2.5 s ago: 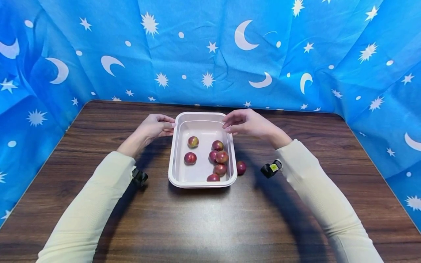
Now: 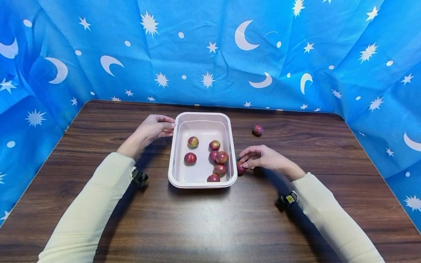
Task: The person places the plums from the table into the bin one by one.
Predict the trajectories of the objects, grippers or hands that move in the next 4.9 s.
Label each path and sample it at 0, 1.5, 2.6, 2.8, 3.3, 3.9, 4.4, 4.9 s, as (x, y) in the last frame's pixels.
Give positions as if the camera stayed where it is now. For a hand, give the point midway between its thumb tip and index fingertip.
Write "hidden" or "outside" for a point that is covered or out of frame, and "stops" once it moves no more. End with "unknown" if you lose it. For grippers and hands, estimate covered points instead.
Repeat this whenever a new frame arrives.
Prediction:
dark purple-red plum: (241, 168) (242, 167) (244, 142) (242, 137) (231, 131) (221, 133) (208, 142) (208, 142)
right hand: (241, 161) (242, 160) (245, 136) (242, 131) (231, 125) (222, 127) (225, 126) (242, 121)

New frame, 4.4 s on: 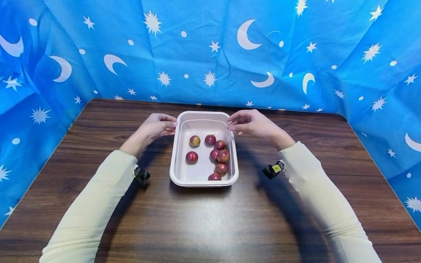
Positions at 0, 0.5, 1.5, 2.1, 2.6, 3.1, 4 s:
red plum: (259, 131) (259, 131) (259, 131) (259, 131) (260, 131) (262, 126) (244, 119)
right hand: (227, 125) (244, 120) (262, 123) (259, 126) (260, 127) (261, 122) (242, 116)

